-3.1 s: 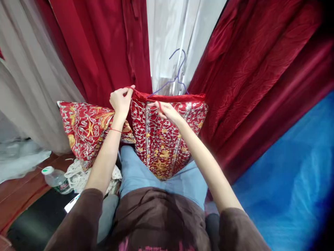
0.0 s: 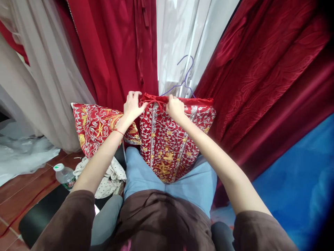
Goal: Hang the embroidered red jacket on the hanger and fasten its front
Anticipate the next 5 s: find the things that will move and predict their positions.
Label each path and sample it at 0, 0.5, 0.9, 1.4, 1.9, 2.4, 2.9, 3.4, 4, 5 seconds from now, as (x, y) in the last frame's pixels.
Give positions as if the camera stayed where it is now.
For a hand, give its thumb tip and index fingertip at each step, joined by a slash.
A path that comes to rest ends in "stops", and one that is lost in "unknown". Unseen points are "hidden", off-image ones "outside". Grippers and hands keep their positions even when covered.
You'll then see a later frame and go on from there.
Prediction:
embroidered red jacket: (98, 127) (98, 127) (98, 127) (98, 127) (98, 127) (98, 127) (98, 127) (98, 127) (98, 127) (119, 137)
embroidered red skirt: (171, 138) (172, 138) (171, 138) (171, 139) (171, 138) (172, 139) (172, 139) (174, 139) (175, 139) (176, 124)
left hand: (147, 103)/(144, 97) (154, 106)/(158, 103) (153, 103)/(156, 102) (154, 106)/(156, 105) (154, 106)/(155, 104) (147, 107)/(144, 101) (149, 106)/(147, 107) (146, 103)/(145, 107) (145, 106)/(143, 110) (151, 148)/(152, 127)
right hand: (171, 103)/(169, 100) (158, 106)/(159, 105) (166, 109)/(163, 110) (157, 106)/(156, 109) (162, 105)/(161, 108) (161, 111)/(160, 111) (155, 114)/(154, 113) (153, 112)/(151, 114) (167, 106)/(166, 103) (156, 138)/(154, 132)

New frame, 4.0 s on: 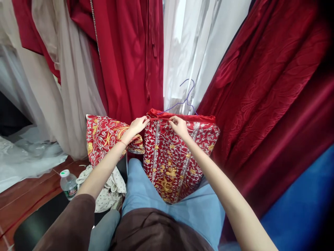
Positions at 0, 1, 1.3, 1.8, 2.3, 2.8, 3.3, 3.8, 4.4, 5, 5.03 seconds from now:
embroidered red jacket: (108, 137) (124, 149) (156, 169) (164, 169) (162, 169) (152, 177) (161, 166) (151, 151) (125, 132) (133, 140) (133, 139)
embroidered red skirt: (175, 155) (173, 141) (173, 141) (173, 141) (173, 141) (173, 141) (173, 141) (173, 141) (173, 155) (177, 157) (177, 156)
left hand: (149, 120)/(147, 124) (151, 162)/(153, 141) (152, 189)/(153, 154) (147, 160)/(148, 162) (142, 148)/(145, 148) (144, 150)/(146, 151) (149, 156)/(140, 142) (144, 98)/(144, 102) (143, 89)/(130, 88) (159, 94)/(150, 91) (161, 94)/(152, 90)
right hand: (169, 121)/(169, 119) (157, 152)/(155, 146) (185, 156)/(185, 156) (194, 155)/(195, 158) (188, 162)/(189, 161) (160, 159)/(160, 155) (178, 143)/(179, 142) (174, 113)/(178, 114) (151, 118)/(153, 107) (155, 117)/(157, 123) (157, 115)/(158, 119)

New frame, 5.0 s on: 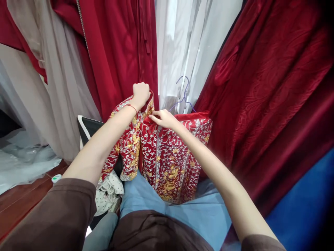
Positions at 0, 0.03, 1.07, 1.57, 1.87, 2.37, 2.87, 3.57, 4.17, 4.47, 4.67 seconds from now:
embroidered red jacket: (128, 139) (128, 139) (132, 146) (129, 147) (126, 146) (137, 132) (132, 132) (130, 129) (133, 133) (135, 130) (133, 138)
left hand: (153, 92)/(144, 88) (155, 91)/(146, 87) (180, 104)/(171, 101) (169, 103)/(164, 95) unknown
right hand: (150, 115)/(153, 121) (152, 113)/(154, 117) (175, 103)/(176, 113) (176, 113)/(179, 115) (174, 113)/(174, 114) (175, 116)/(174, 116) (177, 118)/(174, 117) (182, 118)/(181, 119) (196, 111)/(197, 113) (203, 114)/(202, 116) (204, 113)/(202, 115)

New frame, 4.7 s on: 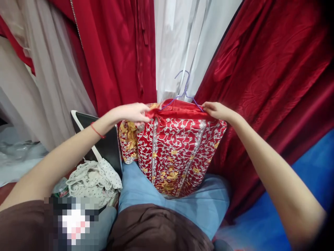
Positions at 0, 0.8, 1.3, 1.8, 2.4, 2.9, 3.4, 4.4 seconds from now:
embroidered red jacket: (131, 134) (137, 132) (133, 131) (140, 142) (152, 132) (161, 129) (177, 127) (173, 142)
left hand: (146, 119)/(145, 121) (136, 121)/(131, 121) (129, 124)/(125, 123) (150, 129)/(143, 127) (171, 130)/(164, 132) (202, 104)/(203, 102) (201, 119)/(203, 109) (194, 109)/(195, 111)
right hand: (202, 110)/(200, 111) (203, 113)/(198, 114) (201, 114)/(197, 116) (203, 114)/(198, 115) (211, 104)/(207, 103) (202, 101)/(206, 96) (254, 124)/(248, 124) (182, 139)/(182, 141)

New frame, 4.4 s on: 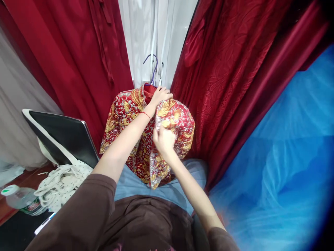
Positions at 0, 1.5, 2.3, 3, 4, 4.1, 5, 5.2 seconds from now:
embroidered red jacket: (151, 132) (147, 130) (149, 129) (149, 130) (150, 120) stops
left hand: (169, 97)/(171, 99) (142, 86)/(141, 98) (117, 89)/(118, 89) (115, 101)/(112, 108) (139, 160)/(137, 160) (143, 163)/(142, 162) (146, 164)/(145, 166) (146, 164)/(145, 166)
right hand: (158, 128)/(160, 130) (155, 90)/(156, 96) (183, 101)/(184, 102) (178, 107)/(185, 107) (159, 160)/(161, 163) (151, 164)/(153, 166) (147, 166)/(149, 167) (147, 167)/(149, 166)

